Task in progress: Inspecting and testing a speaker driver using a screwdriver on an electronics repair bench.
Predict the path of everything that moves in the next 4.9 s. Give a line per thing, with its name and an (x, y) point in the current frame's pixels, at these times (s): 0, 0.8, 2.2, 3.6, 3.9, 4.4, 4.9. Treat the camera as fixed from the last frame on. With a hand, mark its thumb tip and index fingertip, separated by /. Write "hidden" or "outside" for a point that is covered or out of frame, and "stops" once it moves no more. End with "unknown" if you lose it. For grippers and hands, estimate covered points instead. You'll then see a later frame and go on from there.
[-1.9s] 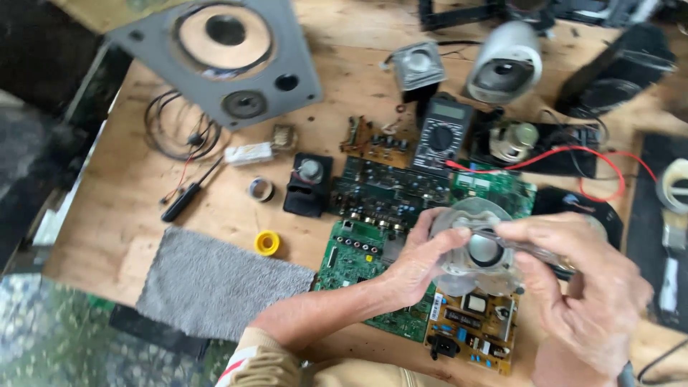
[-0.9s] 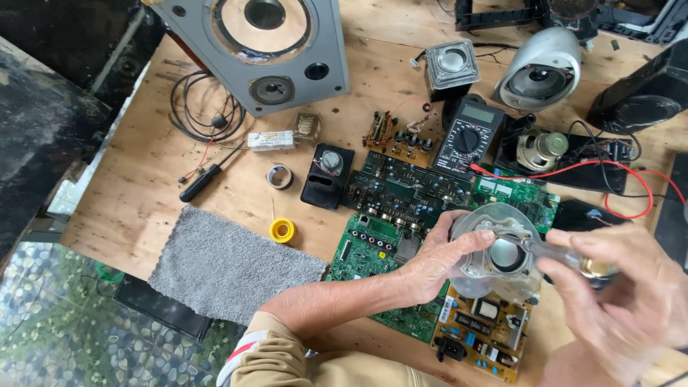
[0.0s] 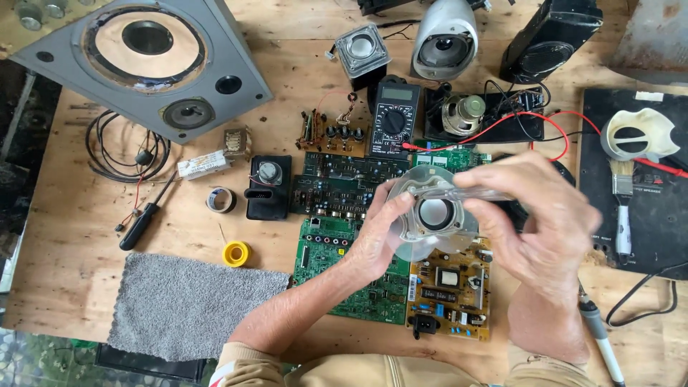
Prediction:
small speaker driver in clear plastic housing: (433, 213) (428, 208) (428, 209) (421, 194) (419, 191) stops
clear-handled tester screwdriver: (473, 193) (520, 186) (501, 184) (498, 190) (495, 193) (496, 184) (497, 176)
left hand: (407, 199)/(408, 182) (401, 194)/(408, 176) (405, 193)/(409, 179) (402, 191)/(400, 170) (399, 188)/(396, 168) (402, 193)/(396, 159) (400, 193)/(396, 161)
right hand: (462, 196)/(468, 176) (526, 182)/(565, 159) (495, 189)/(514, 161) (477, 183)/(506, 161) (480, 190)/(484, 179) (482, 183)/(505, 175) (487, 178)/(520, 165)

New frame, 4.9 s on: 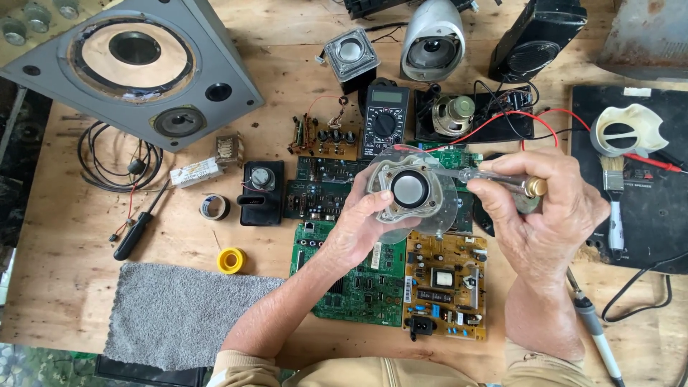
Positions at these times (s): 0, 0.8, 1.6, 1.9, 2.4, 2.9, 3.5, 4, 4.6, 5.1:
clear-handled tester screwdriver: (484, 177) (475, 222) (469, 219) (467, 218) (483, 217) (475, 215) (466, 215) (464, 213) (456, 215) (448, 224)
left hand: (390, 196)/(387, 164) (392, 198)/(390, 168) (396, 201)/(388, 165) (401, 209)/(388, 161) (399, 208)/(399, 157) (400, 209)/(394, 158) (403, 208)/(391, 160) (403, 209)/(392, 156) (395, 199)/(391, 160) (394, 198)/(389, 159)
right hand: (473, 180)/(506, 166) (467, 225)/(486, 211) (464, 219)/(478, 212) (457, 222)/(473, 211) (483, 221)/(502, 209) (473, 215)/(491, 204) (451, 216)/(488, 198) (444, 215)/(475, 188) (438, 223)/(466, 194) (452, 244)/(444, 207)

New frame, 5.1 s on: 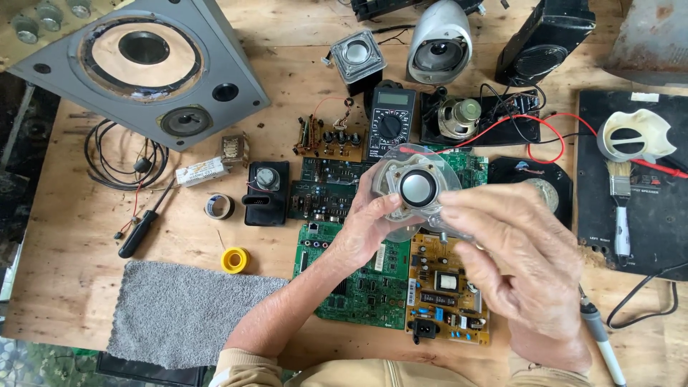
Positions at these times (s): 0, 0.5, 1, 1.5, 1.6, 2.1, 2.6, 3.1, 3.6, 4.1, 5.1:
small speaker driver in clear plastic housing: (416, 189) (415, 188) (406, 183) (405, 182) (405, 182) (405, 182) (404, 183) (401, 181) (406, 187) stops
clear-handled tester screwdriver: (451, 226) (450, 226) (487, 224) (501, 206) (501, 206) (490, 211) (474, 228) (472, 217) (503, 195) (499, 210) (486, 208)
left hand: (397, 199)/(392, 160) (397, 197)/(390, 161) (392, 196)/(388, 157) (389, 194)/(390, 158) (390, 195)/(391, 159) (392, 195)/(384, 159) (396, 197)/(379, 158) (393, 197)/(373, 153) (395, 208)/(379, 151) (388, 199)/(375, 147) (394, 205)/(372, 150)
right hand: (456, 247)/(447, 209) (452, 226)/(446, 210) (502, 231)/(503, 218) (508, 207)/(528, 188) (508, 207)/(526, 188) (489, 216)/(498, 199) (511, 256)/(472, 240) (457, 232)/(466, 216) (490, 188)/(542, 164) (483, 199)/(519, 191) (472, 218)/(497, 190)

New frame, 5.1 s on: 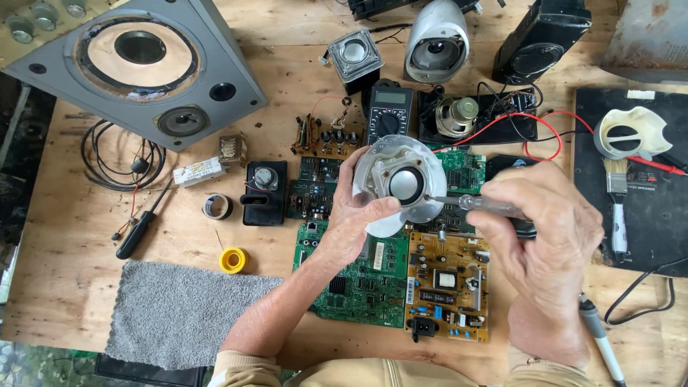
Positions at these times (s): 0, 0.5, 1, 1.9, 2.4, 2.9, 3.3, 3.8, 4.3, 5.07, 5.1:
small speaker driver in clear plastic housing: (401, 185) (397, 180) (390, 174) (388, 172) (388, 172) (389, 172) (389, 177) (306, 34) (287, 59) (293, 74) (293, 74)
clear-handled tester screwdriver: (484, 205) (479, 211) (471, 200) (472, 194) (469, 198) (472, 198) (577, 222) (586, 235) (569, 234) (552, 240) (550, 239)
left hand: (393, 204)/(370, 148) (389, 199)/(367, 146) (382, 192)/(361, 146) (381, 188)/(360, 144) (380, 188)/(359, 145) (380, 189)/(361, 146) (360, 171)/(383, 147) (250, 25)/(284, 14) (256, 55)/(262, 62) (266, 77)/(276, 84) (266, 78)/(274, 86)
right hand: (471, 216)/(495, 187) (476, 215)/(482, 197) (461, 201)/(478, 183) (473, 196)/(477, 180) (461, 197)/(469, 188) (461, 196)/(473, 183) (670, 254)/(610, 218) (681, 267)/(628, 239) (663, 253)/(599, 227) (606, 237)/(626, 237) (604, 234)/(626, 237)

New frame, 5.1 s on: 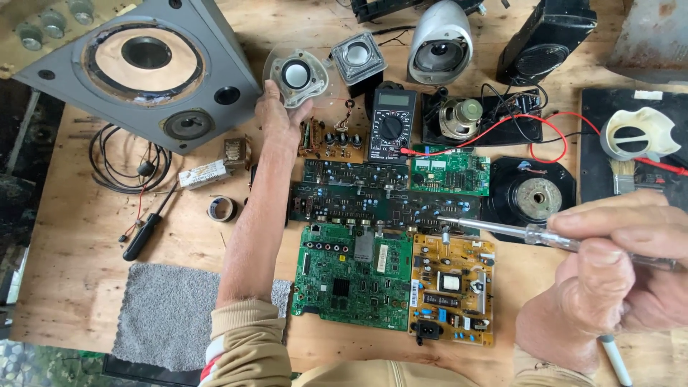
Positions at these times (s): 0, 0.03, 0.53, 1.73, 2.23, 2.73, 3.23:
clear-handled tester screwdriver: (554, 240) (552, 239) (538, 240) (519, 234) (509, 229) (506, 226) (498, 223)
left hand: (270, 78)/(280, 85) (269, 79)/(278, 87) (279, 86)/(281, 85) (295, 104)/(283, 94) (292, 111)/(277, 93) (289, 108)/(278, 90) (293, 99)/(266, 99)
right hand: (608, 237)/(629, 237) (606, 234)/(628, 236) (585, 235)/(606, 240) (547, 219)/(559, 215) (523, 218)/(538, 209) (509, 207)/(516, 206) (499, 208)/(507, 202)

